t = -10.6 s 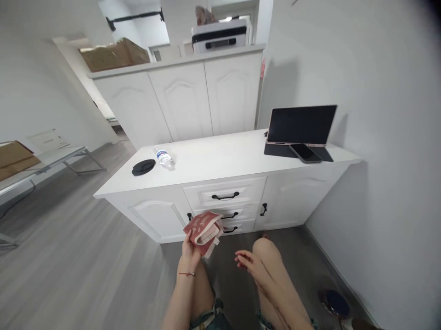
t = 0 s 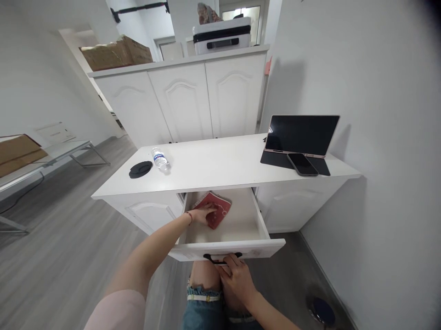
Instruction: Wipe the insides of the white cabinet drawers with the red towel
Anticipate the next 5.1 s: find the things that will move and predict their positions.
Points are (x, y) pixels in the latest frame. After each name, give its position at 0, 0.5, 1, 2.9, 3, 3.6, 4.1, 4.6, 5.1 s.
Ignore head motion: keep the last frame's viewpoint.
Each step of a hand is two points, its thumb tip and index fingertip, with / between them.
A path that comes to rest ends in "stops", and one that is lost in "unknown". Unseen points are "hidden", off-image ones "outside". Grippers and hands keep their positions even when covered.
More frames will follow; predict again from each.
red towel with cream trim: (214, 209) (216, 207) hidden (226, 221) (231, 222) (258, 223) (242, 230) (215, 230) (190, 237)
white drawer with black handle: hidden hidden (223, 252) hidden hidden hidden (219, 231) stops
left hand: (207, 227)/(218, 210) (209, 215)/(220, 210) unknown

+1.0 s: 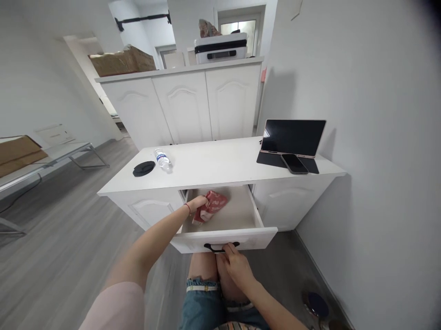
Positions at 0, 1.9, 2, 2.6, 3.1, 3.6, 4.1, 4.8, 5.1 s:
red towel with cream trim: hidden (225, 214) (229, 215) (254, 216) (240, 223) (215, 223) (191, 231) (207, 235) (217, 237)
white drawer with black handle: (223, 241) hidden hidden hidden (219, 223) stops

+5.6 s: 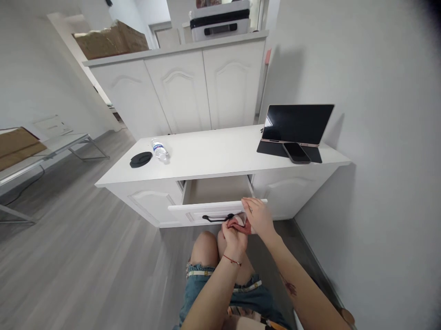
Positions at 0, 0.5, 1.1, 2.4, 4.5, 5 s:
red towel with cream trim: (239, 222) (240, 218) (216, 216) (153, 263) hidden hidden
white drawer with black handle: (218, 214) (217, 214) (216, 212) (216, 211) (217, 189) (217, 189)
left hand: (231, 218)/(233, 223) (229, 208)/(233, 204) (199, 211)/(214, 203) (133, 275)/(130, 264) unknown
right hand: (244, 201)/(240, 201) (243, 198)/(242, 205) (242, 197)/(242, 207) (216, 220)/(210, 218) (215, 286)/(210, 284) (228, 230)/(225, 224)

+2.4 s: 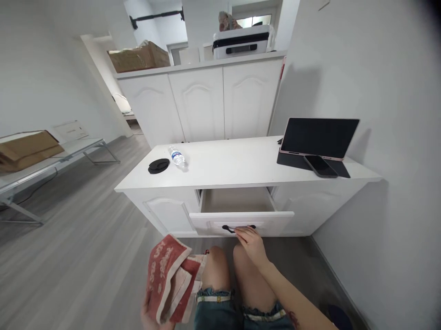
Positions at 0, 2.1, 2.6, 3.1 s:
red towel with cream trim: (172, 278) hidden hidden (198, 265)
white drawer with black handle: (239, 224) (235, 200) stops
right hand: (239, 233)/(232, 231) (240, 310)/(234, 307) (249, 245)/(244, 238) (239, 227)/(235, 220)

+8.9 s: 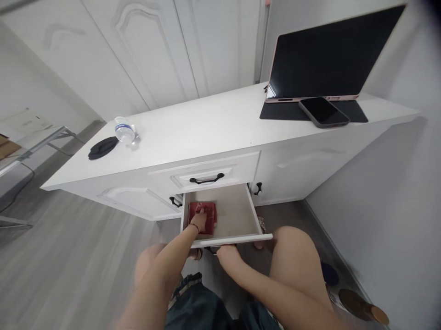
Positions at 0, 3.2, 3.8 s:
red towel with cream trim: (203, 217) hidden (176, 284)
white drawer with black handle: hidden (218, 241) (217, 222)

